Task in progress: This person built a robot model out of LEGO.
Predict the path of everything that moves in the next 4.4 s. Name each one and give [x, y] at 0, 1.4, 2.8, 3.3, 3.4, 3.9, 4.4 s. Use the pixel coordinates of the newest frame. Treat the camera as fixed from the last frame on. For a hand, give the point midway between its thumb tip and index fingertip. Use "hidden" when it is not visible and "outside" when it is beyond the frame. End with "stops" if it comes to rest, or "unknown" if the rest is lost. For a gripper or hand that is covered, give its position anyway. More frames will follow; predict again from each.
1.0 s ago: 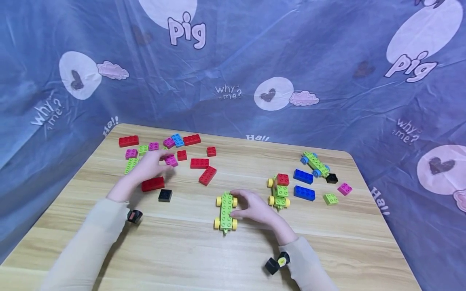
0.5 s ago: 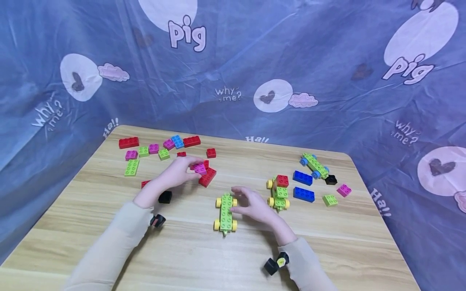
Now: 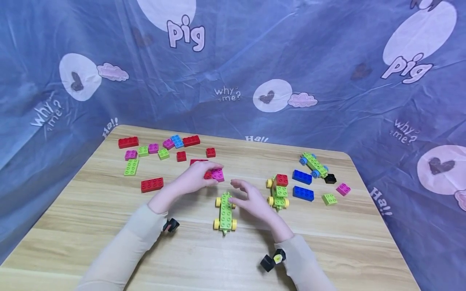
small pink square brick: [218, 175] [225, 190] [228, 194] [228, 195] [227, 196] [227, 200] [227, 201]
left hand: [225, 174] [232, 188] [230, 194] [229, 194] [229, 196] [229, 202] [229, 203]
right hand: [234, 191] [232, 192] [235, 195] [234, 196] [234, 197] [233, 202] [233, 204]

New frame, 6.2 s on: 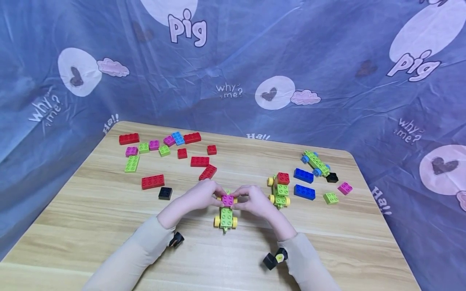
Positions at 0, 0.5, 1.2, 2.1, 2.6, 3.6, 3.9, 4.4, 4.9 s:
left hand: [230, 203] [230, 203] [230, 204] [208, 185] [155, 153] [138, 161] [138, 164] stops

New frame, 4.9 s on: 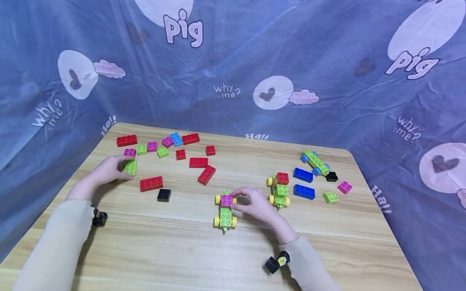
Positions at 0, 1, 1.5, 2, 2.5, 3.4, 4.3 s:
long lime green brick: [130, 167] [130, 168] [137, 161] [163, 154] [197, 170] [225, 195] [226, 200]
left hand: [135, 168] [134, 169] [140, 159] [166, 153] [202, 169] [231, 195] [230, 201]

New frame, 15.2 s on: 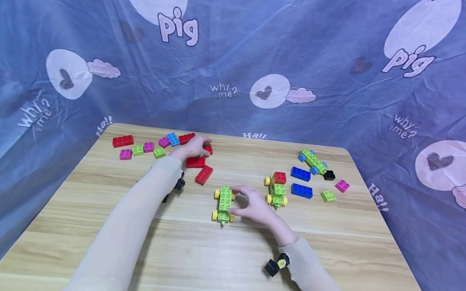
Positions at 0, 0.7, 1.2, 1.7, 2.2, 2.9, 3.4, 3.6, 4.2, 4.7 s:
small red square brick: [208, 150] [208, 150] [207, 148] [212, 149] [219, 156] [224, 180] [226, 187] stops
left hand: [214, 147] [213, 148] [213, 147] [217, 146] [225, 154] [232, 177] [233, 185] [233, 185] [228, 189] [229, 190]

